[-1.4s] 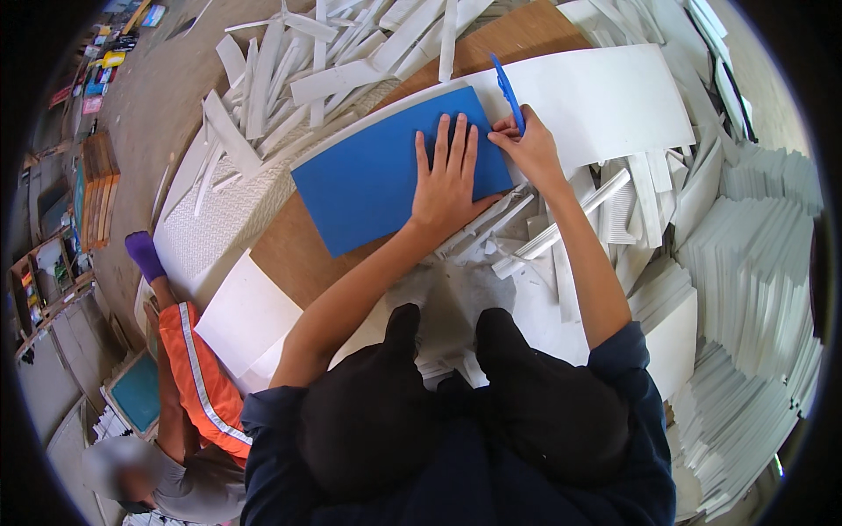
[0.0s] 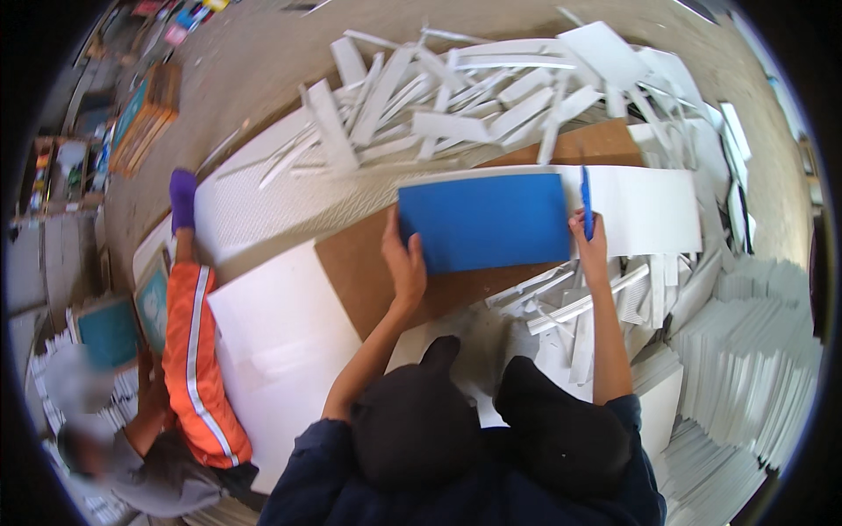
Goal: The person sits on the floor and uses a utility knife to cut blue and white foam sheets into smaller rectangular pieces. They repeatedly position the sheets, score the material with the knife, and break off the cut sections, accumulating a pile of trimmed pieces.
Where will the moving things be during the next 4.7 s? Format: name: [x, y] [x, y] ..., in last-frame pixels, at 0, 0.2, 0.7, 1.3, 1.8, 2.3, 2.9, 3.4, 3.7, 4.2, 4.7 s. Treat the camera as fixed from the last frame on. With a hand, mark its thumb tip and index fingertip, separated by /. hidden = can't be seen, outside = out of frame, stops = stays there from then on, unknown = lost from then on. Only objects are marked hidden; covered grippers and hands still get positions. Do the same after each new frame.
blue utility knife: [587, 208] [595, 221] [662, 288] [648, 282] [619, 289] [617, 289] [595, 254] [563, 207] [560, 203] [563, 280] [558, 202]
left hand: [415, 233]/[394, 212] [447, 224]/[441, 200] [685, 282]/[680, 237] [662, 284]/[652, 265] [627, 256]/[619, 237] [627, 236]/[623, 215] [529, 219]/[530, 187] [544, 223]/[546, 185] [546, 223]/[547, 186] unknown
right hand: [574, 222]/[577, 217] [600, 246]/[580, 248] [640, 339]/[624, 314] [668, 302]/[598, 327] [633, 300]/[580, 327] [617, 308]/[583, 309] [588, 264]/[596, 258] [562, 216]/[570, 216] [560, 210]/[566, 211] [563, 287]/[568, 284] [559, 209]/[566, 211]

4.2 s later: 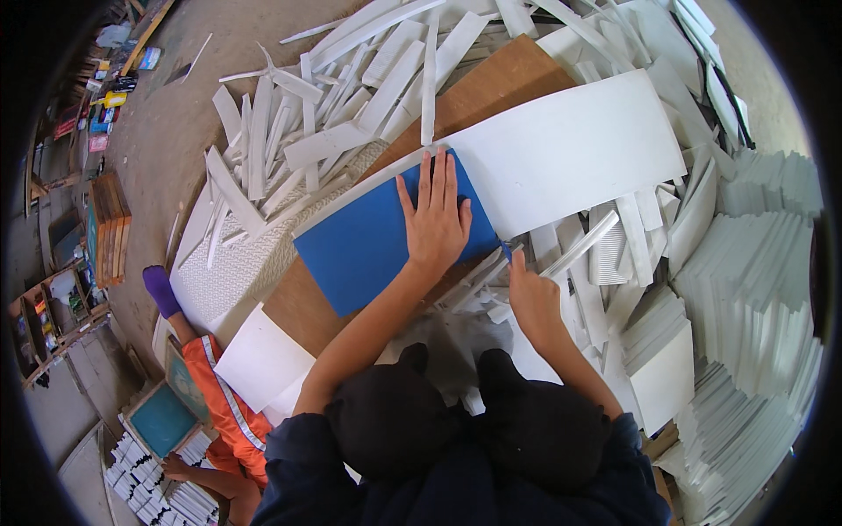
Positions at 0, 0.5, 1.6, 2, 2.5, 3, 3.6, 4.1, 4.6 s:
blue utility knife: [510, 259] [470, 175] [474, 172] [467, 172] [509, 229] [466, 167] [507, 251] [468, 168] [488, 210]
right hand: [512, 267]/[518, 261] [473, 184]/[484, 181] [474, 180]/[483, 172] [474, 184]/[481, 183] [505, 237]/[516, 235] [470, 173]/[477, 173] [509, 258]/[517, 256] [468, 171]/[479, 175] [490, 217]/[497, 215]

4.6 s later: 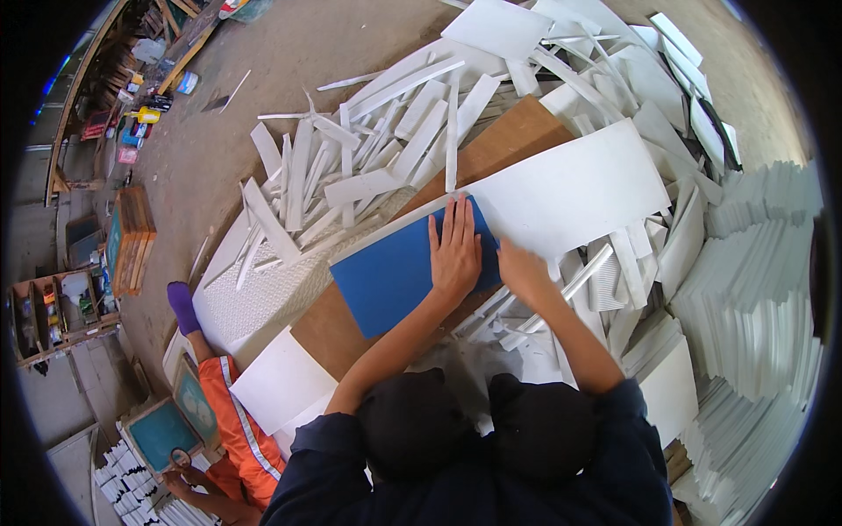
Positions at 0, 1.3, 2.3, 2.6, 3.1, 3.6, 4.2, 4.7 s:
blue utility knife: [500, 249] [494, 230] [473, 196] [475, 195] [506, 260] [518, 292] [479, 198] [480, 195]
right hand: [502, 255]/[507, 254] [494, 229]/[502, 229] [477, 203]/[485, 202] [476, 204]/[484, 201] [508, 268]/[512, 265] [520, 299]/[529, 294] [481, 204]/[490, 202] [480, 201]/[490, 199]

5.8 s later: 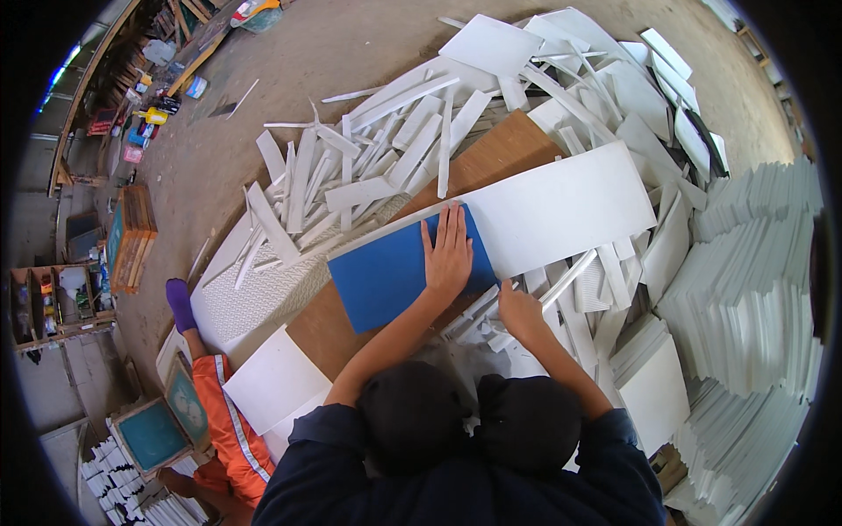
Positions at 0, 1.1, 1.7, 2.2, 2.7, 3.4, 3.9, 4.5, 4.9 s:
blue utility knife: [504, 288] [473, 209] [471, 205] [469, 204] [492, 245] [502, 289] [500, 293] [513, 303] [553, 302]
left hand: [469, 242]/[460, 210] [468, 243]/[459, 210] [472, 240]/[461, 208] [471, 239]/[461, 209] [471, 237]/[459, 207] [468, 238]/[461, 208] [470, 240]/[461, 209] [473, 244]/[449, 197] [471, 246]/[444, 202]
right hand: [505, 298]/[509, 291] [477, 218]/[484, 215] [471, 209]/[480, 210] [469, 212]/[477, 211] [483, 237]/[488, 235] [505, 298]/[508, 292] [502, 309]/[507, 295] [513, 311]/[522, 304] [548, 301]/[548, 306]

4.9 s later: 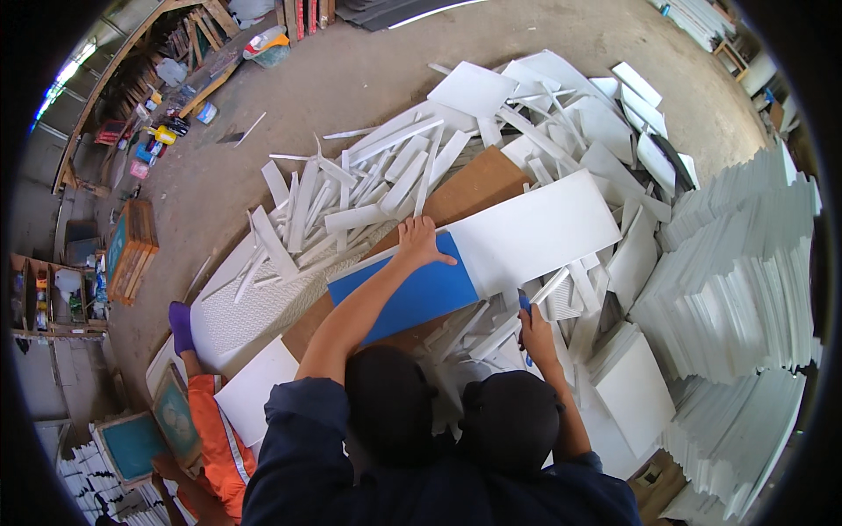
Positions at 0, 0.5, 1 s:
blue rectangular foam sheet: [405, 288] [378, 293] [329, 308]
blue utility knife: [526, 313] [511, 242] [437, 179]
long white foam sheet: [529, 234] [492, 205] [396, 207]
left hand: [452, 267]/[428, 229] [433, 270]/[414, 220] [378, 277]/[355, 208]
right hand: [521, 312]/[522, 318] [504, 237]/[502, 241] [421, 169]/[429, 174]

